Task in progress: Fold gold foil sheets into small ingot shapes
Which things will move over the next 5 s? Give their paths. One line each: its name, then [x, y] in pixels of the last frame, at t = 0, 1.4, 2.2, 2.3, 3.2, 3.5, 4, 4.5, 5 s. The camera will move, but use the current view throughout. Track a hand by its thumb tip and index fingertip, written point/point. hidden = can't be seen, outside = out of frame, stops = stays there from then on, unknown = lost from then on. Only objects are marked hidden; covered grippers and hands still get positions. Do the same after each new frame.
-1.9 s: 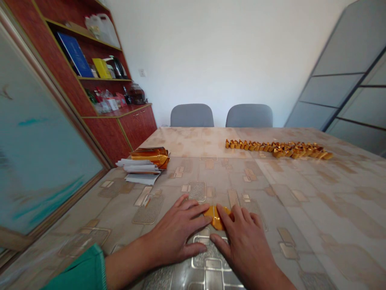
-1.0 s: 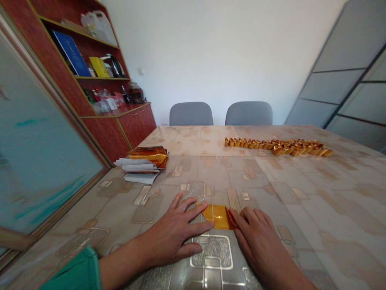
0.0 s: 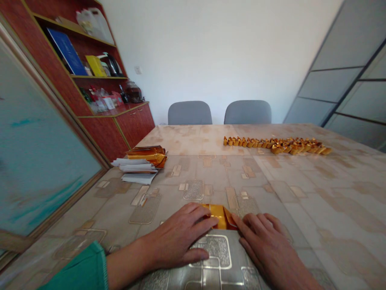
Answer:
folded gold foil sheet: [219, 217] [222, 218] [220, 216] [220, 216] [219, 217] [219, 218] [219, 216] [220, 213] [227, 225]
left hand: [215, 260]/[222, 224] [226, 269]/[230, 226] [223, 266]/[229, 225] [223, 267]/[228, 224] [206, 264]/[219, 228] [209, 224]/[212, 227] [202, 213]/[203, 207] [204, 206]/[206, 205] [211, 228]/[211, 238]
right hand: [242, 233]/[232, 219] [249, 247]/[239, 239] [239, 232]/[230, 217] [236, 229]/[228, 215] [234, 228]/[230, 228] [237, 226]/[231, 226] [242, 227]/[232, 217] [242, 219]/[238, 220] [243, 222]/[243, 230]

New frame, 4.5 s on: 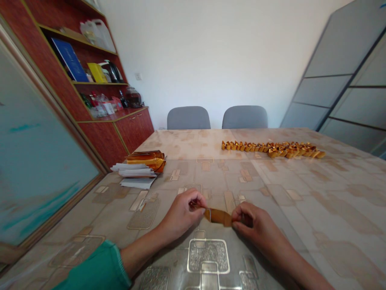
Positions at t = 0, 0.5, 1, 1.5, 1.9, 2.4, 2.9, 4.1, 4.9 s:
folded gold foil sheet: [218, 217] [224, 229] [222, 230] [219, 224] [219, 224] [220, 224] [218, 223] [222, 226] [221, 226]
left hand: [202, 210]/[204, 209] [209, 232]/[209, 242] [209, 273]/[212, 244] [214, 289]/[212, 247] [213, 276]/[210, 245] [211, 271]/[211, 243] [209, 265]/[213, 240] [221, 279]/[222, 239] outside/[224, 244]
right hand: [240, 223]/[235, 224] [241, 226]/[240, 234] [252, 237]/[237, 237] [252, 232]/[234, 220] [249, 232]/[233, 219] [245, 228]/[233, 221] [230, 228]/[230, 226] [242, 229]/[233, 233] [235, 229]/[225, 221]

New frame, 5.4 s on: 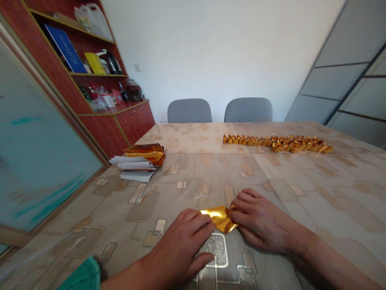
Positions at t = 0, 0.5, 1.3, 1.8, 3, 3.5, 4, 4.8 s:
folded gold foil sheet: [220, 218] [215, 213] [218, 212] [221, 215] [224, 220] [230, 239] [229, 239] [226, 231]
left hand: [215, 258]/[219, 231] [207, 243]/[217, 229] [208, 246]/[216, 224] [204, 244]/[214, 223] [210, 262]/[216, 231] [209, 286]/[224, 248] [207, 282]/[221, 250] [216, 289]/[228, 243]
right hand: [238, 225]/[236, 228] [226, 214]/[228, 219] [226, 209]/[229, 212] [229, 216]/[231, 217] [246, 226]/[245, 232] [251, 237]/[252, 246] [249, 246]/[244, 251] [234, 225]/[232, 230]

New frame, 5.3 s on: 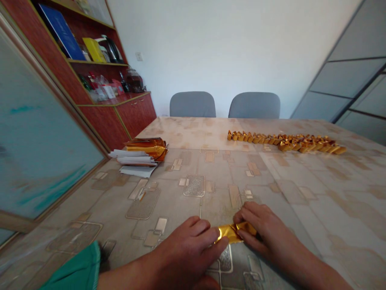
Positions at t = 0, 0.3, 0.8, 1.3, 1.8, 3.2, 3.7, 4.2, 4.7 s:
folded gold foil sheet: [232, 233] [232, 235] [232, 233] [236, 229] [232, 232] [228, 232] [234, 243] [230, 238] [237, 237]
left hand: outside/[226, 248] outside/[230, 247] outside/[230, 248] outside/[238, 247] outside/[237, 246] [208, 257]/[218, 245] [207, 255]/[222, 245] [206, 257]/[225, 247] [229, 289]/[241, 243]
right hand: [240, 230]/[237, 232] [241, 228]/[238, 231] [241, 257]/[234, 230] [244, 283]/[234, 234] [251, 279]/[246, 235] [253, 278]/[236, 228] [264, 262]/[255, 260] [245, 232]/[247, 238] [245, 229]/[244, 231]

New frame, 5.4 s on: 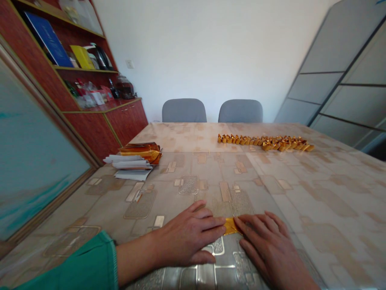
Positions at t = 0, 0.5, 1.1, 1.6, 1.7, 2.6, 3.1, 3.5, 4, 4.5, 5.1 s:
folded gold foil sheet: [229, 226] [229, 224] [222, 235] [223, 237] [224, 237] [225, 228] [223, 258] [226, 202] [229, 194] [216, 197] [211, 192]
left hand: [221, 270]/[229, 233] [222, 271]/[231, 230] [215, 279]/[225, 240] outside/[229, 241] [218, 282]/[228, 239] [218, 274]/[226, 236] outside/[226, 273] [212, 202]/[220, 203] [212, 191]/[208, 191] [215, 189]/[211, 191] [216, 192]/[212, 193]
right hand: [240, 237]/[234, 224] [240, 236]/[231, 221] [248, 242]/[235, 222] [239, 244]/[224, 224] [236, 241]/[224, 219] [240, 280]/[228, 243] [237, 282]/[231, 280] [233, 209]/[228, 193] [225, 193]/[226, 196] [224, 205]/[215, 203] [220, 195]/[224, 200]

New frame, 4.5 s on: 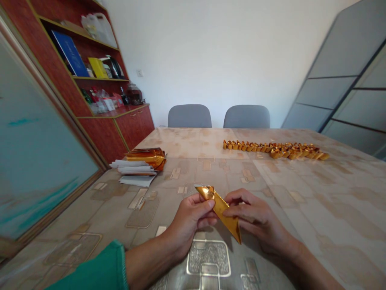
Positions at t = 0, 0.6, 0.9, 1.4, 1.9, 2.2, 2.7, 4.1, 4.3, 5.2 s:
folded gold foil sheet: [221, 209] [216, 203] [214, 200] [215, 202] [215, 201] [216, 201] [215, 201] [213, 200] [214, 198] [213, 195]
right hand: [230, 219]/[221, 216] [225, 207]/[230, 212] [228, 215]/[226, 219] [231, 221]/[228, 223] [222, 207]/[229, 213] [222, 209]/[228, 214] [218, 208]/[225, 215] [220, 206]/[226, 213] [223, 202]/[226, 209] [222, 202]/[224, 211]

